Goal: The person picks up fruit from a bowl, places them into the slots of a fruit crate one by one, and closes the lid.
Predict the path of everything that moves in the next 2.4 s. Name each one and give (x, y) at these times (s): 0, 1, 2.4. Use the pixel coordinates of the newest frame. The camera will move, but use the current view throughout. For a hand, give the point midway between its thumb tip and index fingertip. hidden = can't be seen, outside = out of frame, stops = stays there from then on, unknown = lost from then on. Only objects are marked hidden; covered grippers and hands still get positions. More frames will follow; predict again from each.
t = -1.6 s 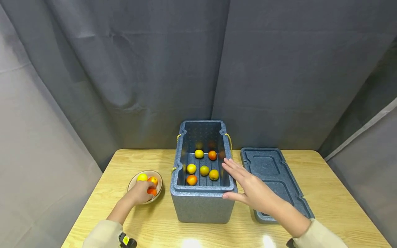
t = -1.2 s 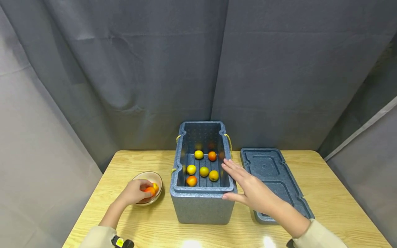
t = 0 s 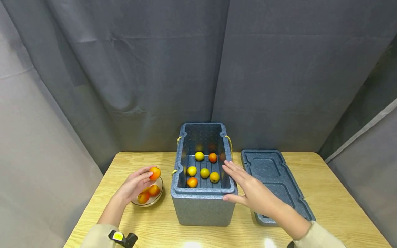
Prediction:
orange tangerine: (154, 174) (160, 160) (178, 140)
left hand: (162, 169) (170, 159) (187, 138)

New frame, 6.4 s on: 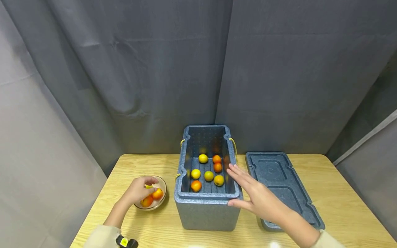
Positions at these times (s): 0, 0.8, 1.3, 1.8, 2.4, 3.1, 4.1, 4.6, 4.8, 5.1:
orange tangerine: (147, 201) (148, 200) (149, 199) (148, 197) (148, 195) (151, 189) (159, 172) (164, 162) (169, 156) (177, 146)
left hand: (164, 184) (159, 199) (161, 201) (160, 198) (160, 193) (162, 186) (168, 169) (174, 159) (179, 152) (187, 143)

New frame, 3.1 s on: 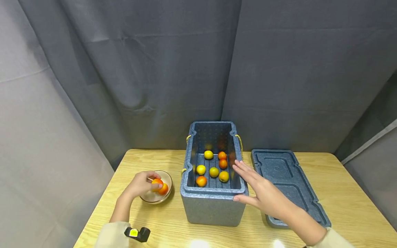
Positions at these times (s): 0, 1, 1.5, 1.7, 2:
orange tangerine: (157, 184) (165, 167) (170, 158) (175, 151) (183, 142)
left hand: (168, 181) (174, 164) (180, 154) (185, 148) (193, 139)

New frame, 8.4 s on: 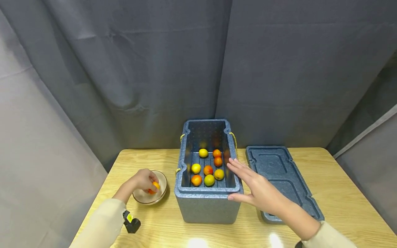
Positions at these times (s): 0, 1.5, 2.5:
orange tangerine: (153, 187) (162, 162) hidden
left hand: (165, 186) (172, 162) unknown

